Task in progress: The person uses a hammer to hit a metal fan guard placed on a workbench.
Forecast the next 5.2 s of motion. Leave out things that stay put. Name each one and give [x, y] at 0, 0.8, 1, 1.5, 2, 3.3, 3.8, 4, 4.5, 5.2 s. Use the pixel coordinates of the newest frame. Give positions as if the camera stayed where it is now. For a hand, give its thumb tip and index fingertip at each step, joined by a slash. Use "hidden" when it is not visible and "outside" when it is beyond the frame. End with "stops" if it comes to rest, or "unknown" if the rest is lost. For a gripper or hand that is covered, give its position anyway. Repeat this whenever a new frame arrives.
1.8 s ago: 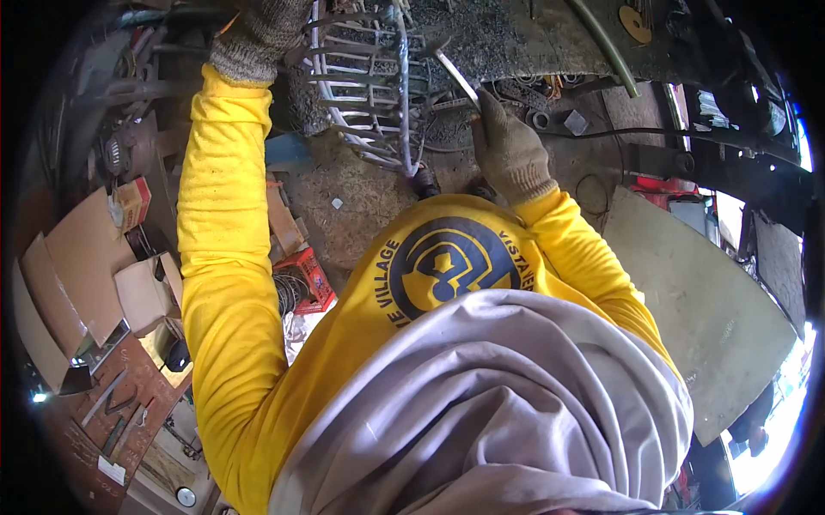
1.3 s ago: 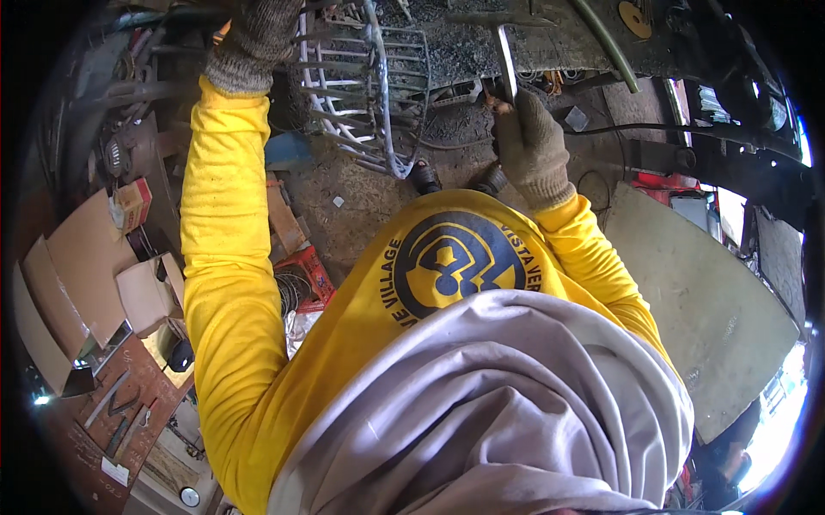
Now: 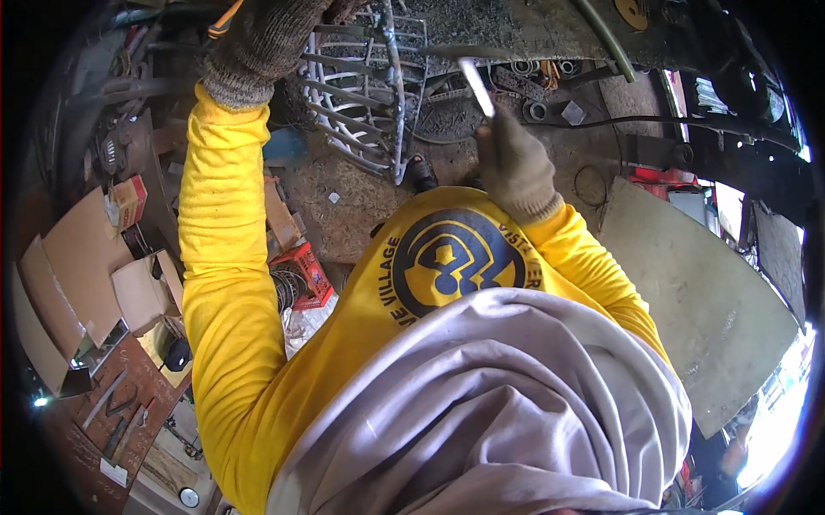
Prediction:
metal chipping hammer: [477, 88] [501, 74] [480, 82] [469, 92] [487, 95] [476, 85] [501, 92] [479, 86] [488, 103] [482, 89]
metal wire fan guard: [365, 85] [375, 65] [376, 70] [374, 70] [377, 80] [413, 63] [410, 62] [398, 69] [407, 72] [426, 72]
left hand: [302, 3]/outside outside outside [301, 0]/outside [262, 17]/[294, 12] [388, 73]/[382, 35] [387, 69]/[375, 32] [368, 80]/[378, 41] [363, 72]/[373, 36] [404, 76]/[404, 36]
right hand: [480, 130]/[489, 103] [498, 123]/[505, 95] [484, 133]/[490, 101] [485, 135]/[491, 105] [494, 146]/[499, 106] [492, 129]/[498, 106] [498, 130]/[506, 99] [489, 132]/[495, 95] [491, 134]/[496, 105] [492, 135]/[497, 104]

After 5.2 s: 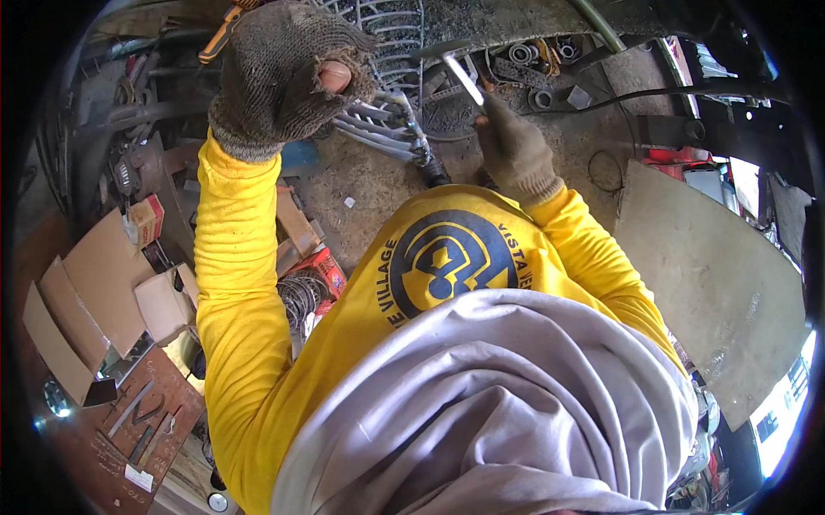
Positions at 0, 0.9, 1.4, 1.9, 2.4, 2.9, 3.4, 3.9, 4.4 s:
metal chipping hammer: [464, 80] [496, 71] [456, 71] [481, 60] [485, 78] [484, 65] [463, 75] [488, 59] [511, 59]
metal wire fan guard: [379, 70] [364, 57] [369, 41] [365, 43] [370, 43] [373, 49] [373, 44] [372, 46] [362, 50]
left hand: [347, 78]/[360, 39] [342, 73]/[339, 37] [306, 98]/[369, 22] [336, 88]/[344, 37] [334, 80]/[331, 38] [344, 81]/[349, 42] [324, 98]/[342, 39] [349, 90]/[354, 48] [335, 87]/[342, 46]
right hand: [480, 125]/[482, 93] [496, 115]/[502, 101] [479, 114]/[475, 91] [479, 104]/[485, 70] [486, 116]/[488, 81] [491, 110]/[498, 72] [494, 114]/[495, 79] [492, 104]/[498, 70] [522, 97]/[522, 75]

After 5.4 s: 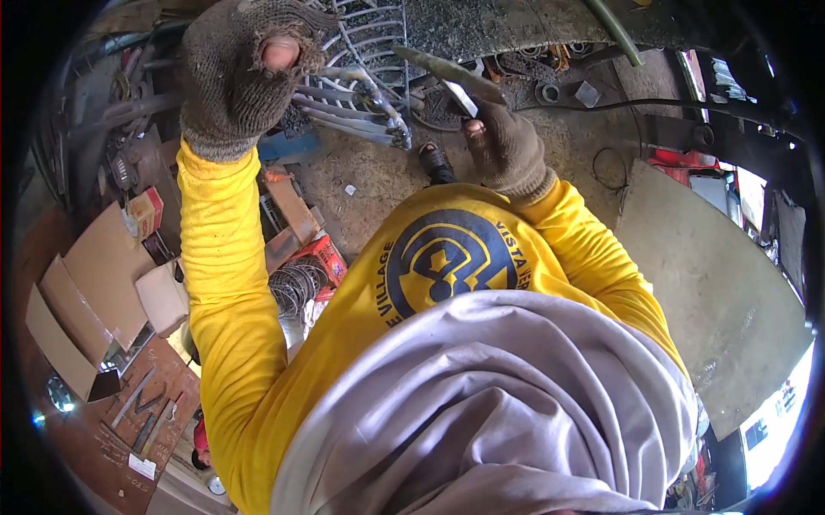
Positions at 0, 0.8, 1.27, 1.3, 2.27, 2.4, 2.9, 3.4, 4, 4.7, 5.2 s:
metal chipping hammer: [462, 99] [459, 45] [445, 53] [446, 50] [456, 34] [462, 41] [472, 49] [485, 49] [474, 71] [486, 74] [507, 88]
metal wire fan guard: [353, 62] [344, 62] [343, 55] [345, 59] [343, 58] [342, 60] [338, 60] [344, 60] [343, 62] [329, 67] [318, 87]
left hand: [287, 50]/[283, 30] [321, 48]/[320, 31] [323, 50]/[325, 29] [323, 47]/[325, 27] [307, 56]/[318, 31] [303, 60]/[313, 35] [309, 66]/[320, 32] [312, 65]/[319, 34] [302, 76]/[311, 38] [225, 49]/[254, 22] [255, 31]/[277, 13]
right hand: [459, 121]/[464, 103] [464, 82]/[472, 69] [463, 90]/[470, 76] [464, 89]/[470, 76] [467, 78]/[474, 59] [467, 80]/[475, 61] [475, 85]/[482, 68] [483, 87]/[490, 66] [483, 111]/[489, 77] [494, 109]/[500, 87] [512, 127]/[517, 105]

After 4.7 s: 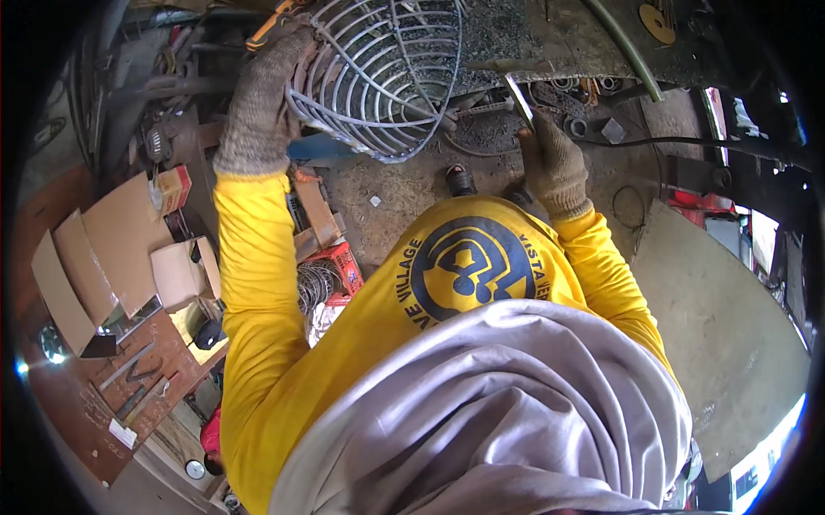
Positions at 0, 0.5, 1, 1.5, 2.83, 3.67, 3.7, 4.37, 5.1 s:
metal chipping hammer: [518, 99] [536, 114] [545, 118] [514, 112] [553, 123] [552, 134] [564, 139] [562, 84] [556, 79]
metal wire fan guard: [379, 75] [368, 92] [398, 89] [388, 69] [444, 58] [483, 68] [501, 74] [499, 35] [513, 36]
left hand: [287, 42]/[316, 22] [318, 30]/[337, 18] [353, 32]/[356, 23] [348, 28]/[355, 0] [393, 11]/outside [465, 4]/[453, 2] [478, 4]/[467, 1] outside [486, 3]/outside
right hand: [523, 133]/[529, 112] [538, 152]/[544, 132] [548, 154]/[547, 130] [523, 158]/[526, 140] [550, 167]/[561, 142] [555, 178]/[556, 158] [558, 182]/[556, 161] [532, 96]/[524, 87] [527, 92]/[522, 90]

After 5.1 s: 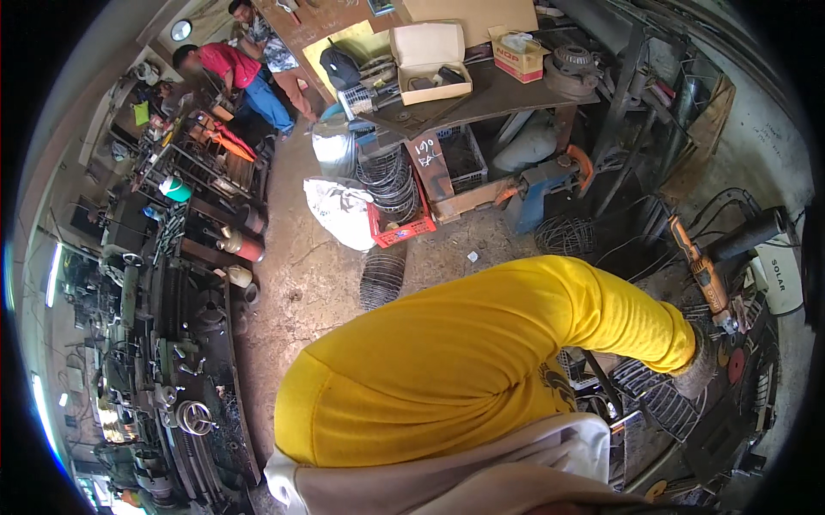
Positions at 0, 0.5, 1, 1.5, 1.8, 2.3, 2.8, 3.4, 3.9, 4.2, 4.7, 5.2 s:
metal chipping hammer: [625, 420] [625, 420] [619, 422] [605, 423] [614, 415] [612, 422] [612, 416] [615, 422] [611, 405] [606, 408] [609, 426] [607, 404]
metal wire fan guard: [659, 394] [660, 396] [657, 399] [670, 381] [666, 384] [666, 383] [664, 383] [664, 383] [666, 379] [665, 380] stops
left hand: [680, 378]/[681, 371] [677, 381]/[677, 375] [684, 384]/[687, 378] [708, 370]/[690, 358] [704, 376]/[695, 363] [696, 368]/[702, 368] [699, 366]/[702, 365] [697, 370]/[701, 372] [702, 365]/[705, 367] [702, 365]/[707, 370] [699, 368]/[704, 378] [695, 375]/[698, 379]
right hand: [615, 402]/[615, 397] [616, 402]/[613, 397] [614, 409]/[608, 405] [586, 424]/[581, 417] [593, 419]/[591, 417] [593, 420]/[589, 418] [594, 418]/[589, 413] [598, 418]/[594, 413] [596, 414]/[591, 412] [589, 412]/[582, 417] [594, 420]/[591, 425] [582, 406]/[582, 414]

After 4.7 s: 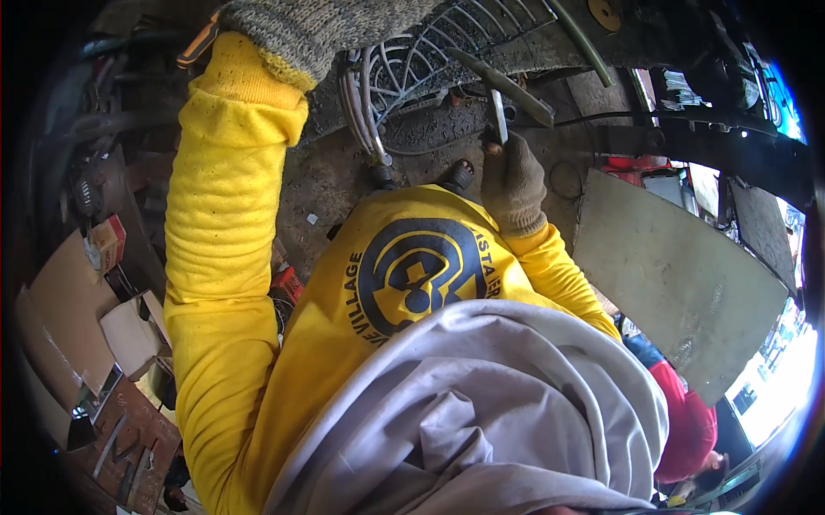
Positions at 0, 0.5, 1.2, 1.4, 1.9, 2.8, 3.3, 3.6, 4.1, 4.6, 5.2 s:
metal chipping hammer: [499, 116] [464, 110] [446, 102] [445, 98] [452, 99] [449, 97] [479, 111] [492, 115] [500, 114] [490, 111] [479, 111]
metal wire fan guard: [423, 51] [427, 55] [393, 43] [392, 34] [400, 36] [403, 36] [435, 39] [434, 50] [400, 57] [428, 48] [414, 51]
left hand: outside outside [340, 4]/outside outside outside outside outside outside outside outside outside
right hand: [486, 145]/[494, 143] [464, 153]/[476, 148] [451, 146]/[455, 138] [449, 139]/[454, 136] [458, 140]/[458, 135] [448, 136]/[454, 133] [479, 145]/[476, 148] [494, 147]/[484, 154] [492, 148]/[486, 156] [491, 143]/[493, 148] [481, 145]/[484, 150]

